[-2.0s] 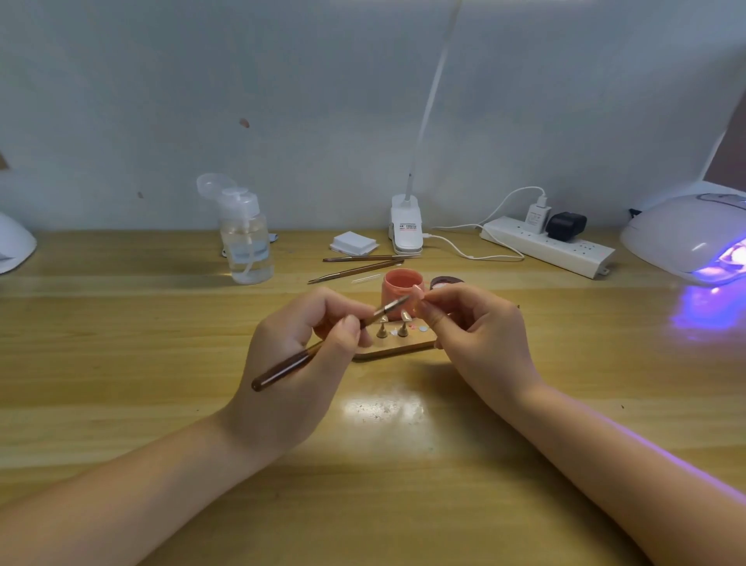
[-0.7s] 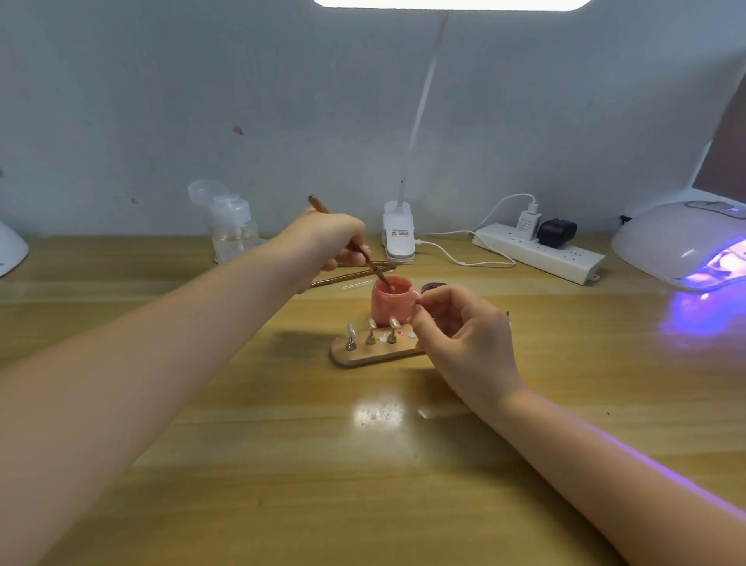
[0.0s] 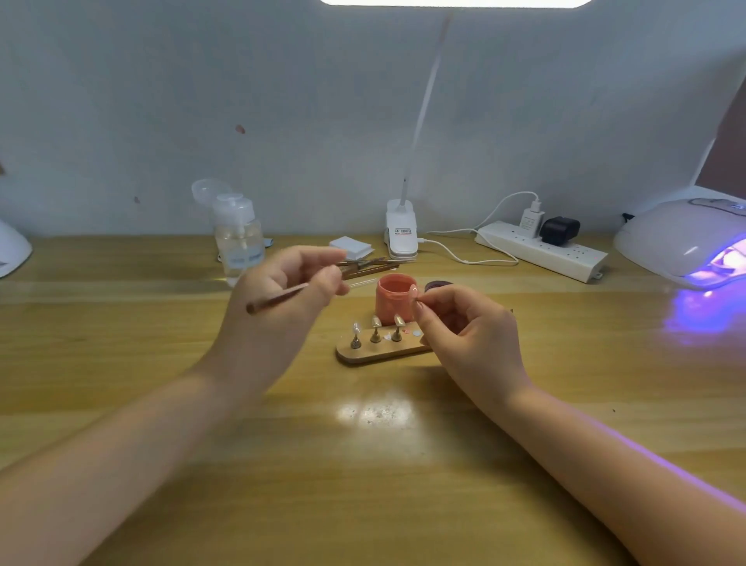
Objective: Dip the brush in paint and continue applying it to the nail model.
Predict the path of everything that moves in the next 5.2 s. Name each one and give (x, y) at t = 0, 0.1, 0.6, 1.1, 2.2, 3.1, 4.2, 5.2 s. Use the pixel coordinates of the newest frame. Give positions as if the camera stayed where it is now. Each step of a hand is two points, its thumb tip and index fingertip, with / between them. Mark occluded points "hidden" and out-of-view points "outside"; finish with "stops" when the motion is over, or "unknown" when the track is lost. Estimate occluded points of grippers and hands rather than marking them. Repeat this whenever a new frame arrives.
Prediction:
brown nail art brush: (309, 286) (332, 310) (336, 334) (351, 334) (331, 338) (377, 234) (321, 300) (332, 334)
left hand: (335, 271)/(347, 257) (359, 297)/(375, 280) (361, 314)/(383, 303) (375, 320)/(392, 302) (354, 312)/(376, 314) (384, 238)/(386, 248) (340, 281)/(352, 275) (357, 313)/(374, 305)

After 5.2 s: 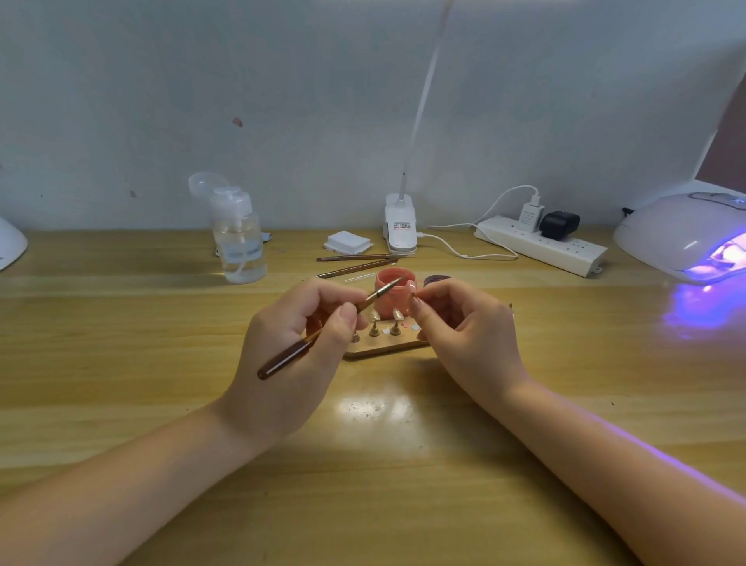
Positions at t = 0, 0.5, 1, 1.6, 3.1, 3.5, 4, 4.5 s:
brown nail art brush: (330, 328) (331, 341) (338, 328) (334, 332) (333, 328) (325, 323) (385, 235) (347, 237)
left hand: (355, 307)/(373, 299) (355, 318)/(372, 313) (358, 311)/(377, 301) (356, 310)/(376, 305) (350, 309)/(372, 308) (350, 302)/(368, 303) (391, 234)/(396, 252) (350, 235)/(358, 243)

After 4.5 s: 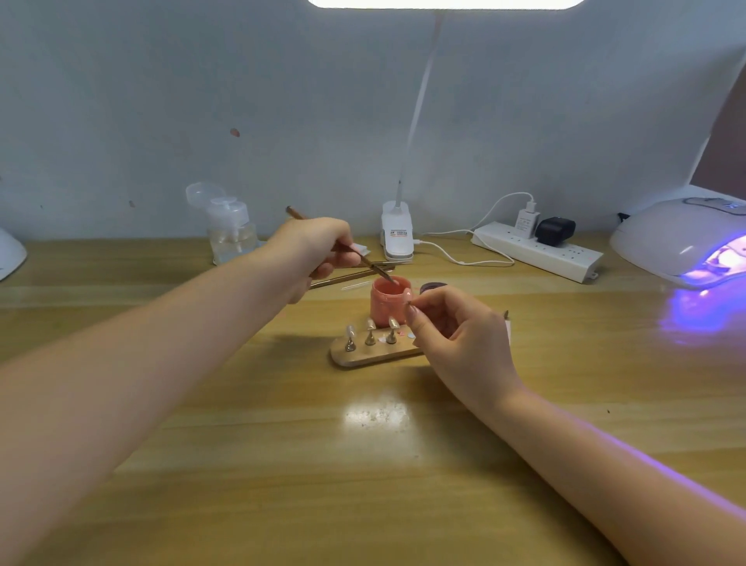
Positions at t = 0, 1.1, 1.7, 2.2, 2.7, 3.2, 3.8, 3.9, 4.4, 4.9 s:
brown nail art brush: (343, 246) (333, 357) (335, 334) (318, 347) (332, 338) (323, 355) (326, 349) (319, 343) (329, 343) (322, 349)
left hand: (346, 244)/(354, 252) (357, 331)/(380, 324) (359, 316)/(380, 303) (337, 321)/(364, 322) (356, 318)/(377, 304) (348, 329)/(372, 327) (350, 327)/(369, 322) (343, 321)/(365, 316) (355, 322)/(372, 316) (345, 328)/(366, 320)

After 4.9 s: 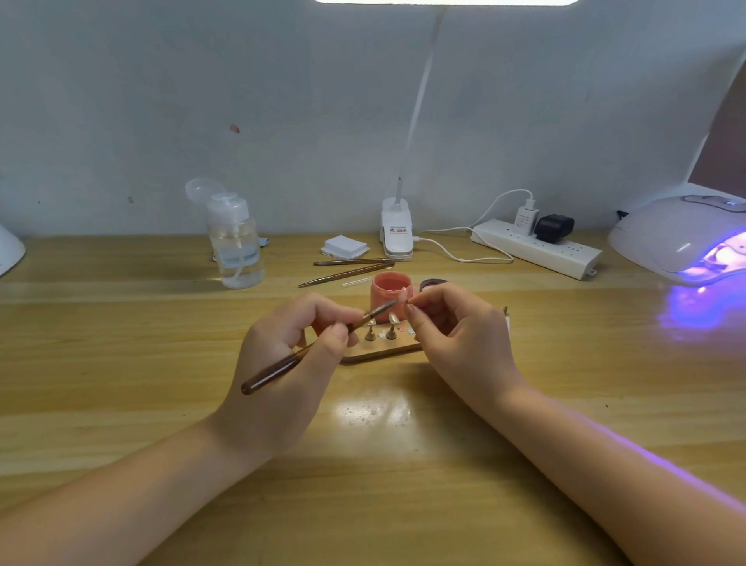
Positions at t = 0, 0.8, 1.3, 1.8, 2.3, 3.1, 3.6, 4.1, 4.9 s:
brown nail art brush: (323, 343) (302, 319) (303, 316) (313, 333) (334, 339) (369, 239) (372, 248) (315, 255) (346, 337)
nail tip on metal holder: (404, 299) (416, 293) (414, 305) (413, 322) hidden hidden hidden hidden hidden
nail tip on metal holder: (392, 329) (392, 329) (392, 329) (392, 329) (412, 322) (408, 317) (403, 311) (403, 306) (407, 301)
wooden nail display base: (382, 343) (382, 343) (382, 343) (382, 343) (395, 342) stops
left hand: (345, 322)/(366, 315) (314, 299)/(341, 301) (311, 295)/(326, 289) (329, 318)/(339, 314) (356, 323)/(366, 317) (376, 236)/(381, 253) (380, 248)/(381, 251) (318, 256)/(328, 262) (368, 319)/(380, 305)
right hand: (407, 309)/(405, 307) (412, 304)/(412, 297) (411, 310)/(416, 316) (409, 319)/(413, 328) (405, 321)/(410, 325) (410, 322)/(415, 326) (406, 317)/(406, 315) (407, 314)/(404, 302) (411, 310)/(410, 299)

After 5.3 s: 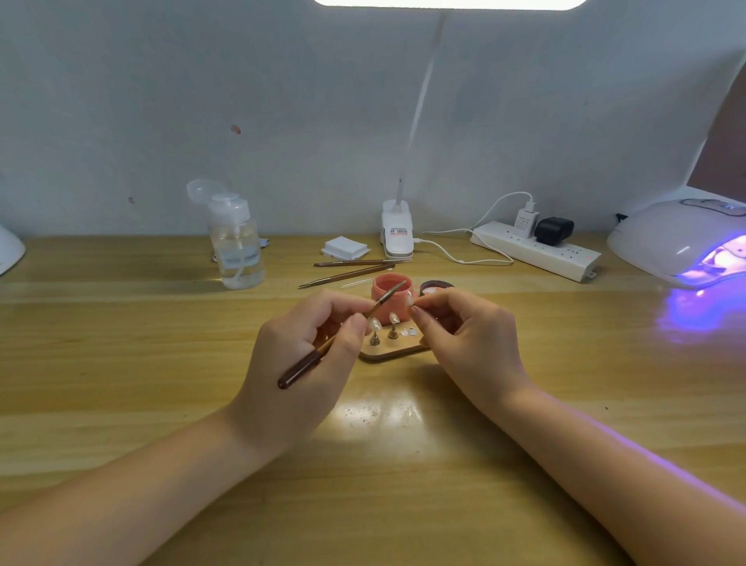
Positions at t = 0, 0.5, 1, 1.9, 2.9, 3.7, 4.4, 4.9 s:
brown nail art brush: (343, 334) (348, 349) (337, 345) (330, 329) (351, 240) (328, 293) (347, 330) (332, 334)
left hand: (365, 314)/(380, 306) (372, 331)/(389, 323) (362, 321)/(384, 317) (352, 309)/(374, 307) (354, 241)/(368, 254) (342, 279)/(360, 277) (368, 317)/(388, 307) (351, 311)/(372, 316)

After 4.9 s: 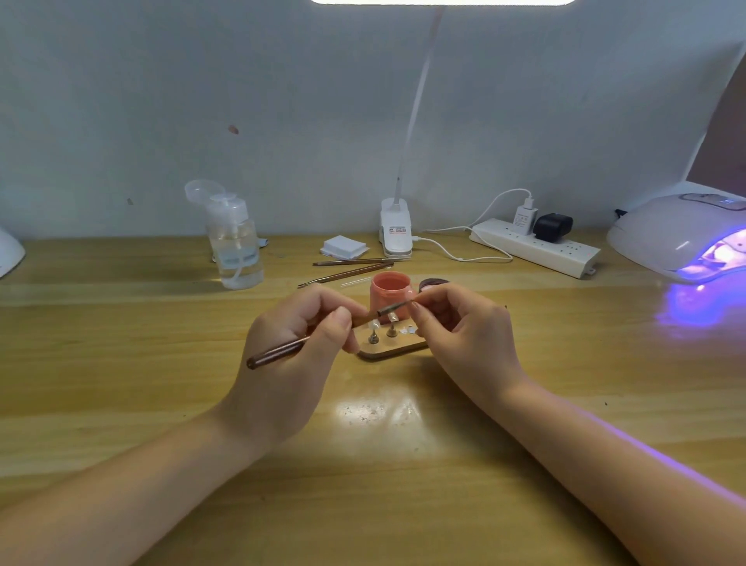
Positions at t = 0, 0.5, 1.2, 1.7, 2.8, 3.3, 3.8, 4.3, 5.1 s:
left hand: (348, 310)/(369, 314) (343, 304)/(365, 303) (357, 310)/(373, 303) (363, 322)/(379, 321) (349, 310)/(371, 308) (338, 307)/(362, 310) (354, 310)/(373, 303) (355, 324)/(375, 324) (357, 312)/(370, 306)

